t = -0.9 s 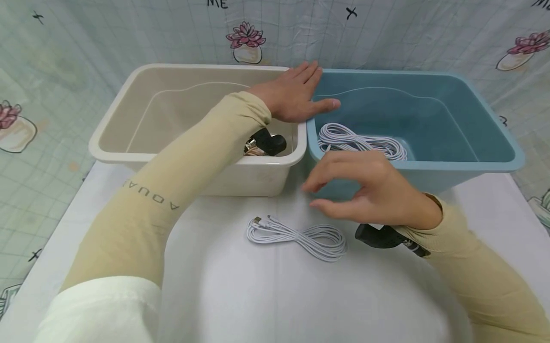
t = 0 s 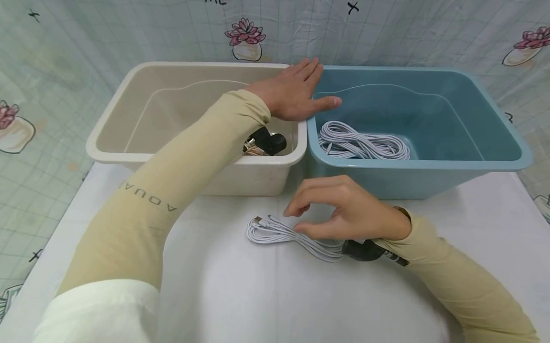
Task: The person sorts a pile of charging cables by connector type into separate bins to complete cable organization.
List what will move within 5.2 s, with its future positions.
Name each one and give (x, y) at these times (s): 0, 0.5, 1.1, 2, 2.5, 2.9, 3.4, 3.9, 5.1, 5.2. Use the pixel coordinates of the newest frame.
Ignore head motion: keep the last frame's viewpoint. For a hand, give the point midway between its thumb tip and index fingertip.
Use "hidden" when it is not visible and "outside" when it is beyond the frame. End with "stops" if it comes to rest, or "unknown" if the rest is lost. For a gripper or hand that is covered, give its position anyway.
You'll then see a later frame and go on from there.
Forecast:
right hand: (290, 227) (288, 229) (284, 228) (281, 229) (282, 236) (282, 238) (283, 236) (283, 237) (285, 232) (286, 231)

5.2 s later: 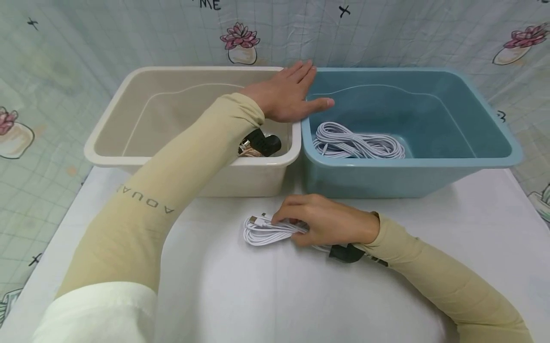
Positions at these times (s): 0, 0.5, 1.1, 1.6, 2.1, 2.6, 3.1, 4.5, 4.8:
coiled white charging cable: (290, 230) (291, 227) (293, 224) (295, 221) (298, 216) (303, 211) (308, 209) (312, 208) (322, 189)
right hand: (282, 230) (284, 228) (286, 225) (288, 223) (293, 218) (299, 213) (304, 211) (313, 208) (324, 190)

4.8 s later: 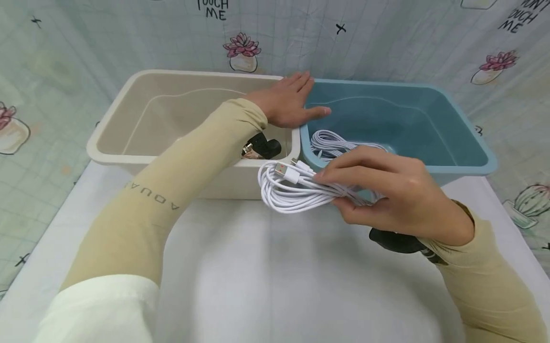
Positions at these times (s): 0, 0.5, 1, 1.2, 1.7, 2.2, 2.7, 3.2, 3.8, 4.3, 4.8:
coiled white charging cable: (325, 189) (344, 149) (353, 113) (361, 102) (370, 89) (371, 90) (369, 93) (370, 96) (369, 102) (371, 102) (347, 152)
left hand: (320, 93) (320, 93) (316, 104) (325, 99) (320, 93) (320, 92) unknown
right hand: (327, 190) (346, 149) (356, 115) (362, 108) (371, 93) (369, 91) (366, 93) (365, 97) (366, 102) (368, 101) (364, 103)

